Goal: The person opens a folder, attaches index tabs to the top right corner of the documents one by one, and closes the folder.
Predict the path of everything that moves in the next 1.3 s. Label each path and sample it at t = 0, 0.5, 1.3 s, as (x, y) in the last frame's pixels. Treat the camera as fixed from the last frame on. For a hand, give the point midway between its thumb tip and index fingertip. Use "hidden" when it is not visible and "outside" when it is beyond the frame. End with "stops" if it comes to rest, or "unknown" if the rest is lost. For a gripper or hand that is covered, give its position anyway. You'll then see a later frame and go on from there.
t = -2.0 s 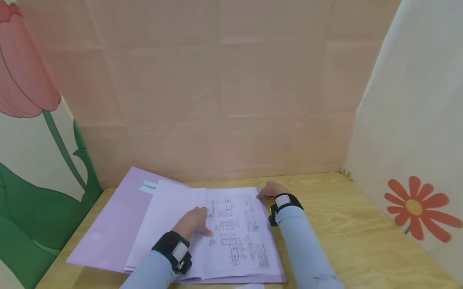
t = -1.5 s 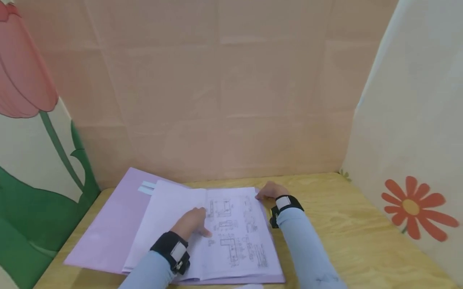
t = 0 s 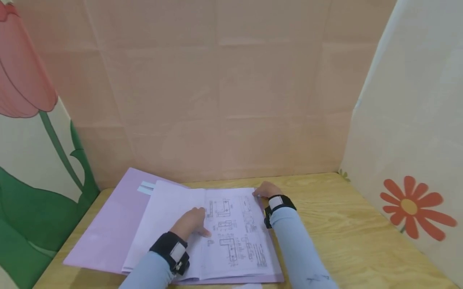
right hand: (269, 197) (273, 194) (289, 184)

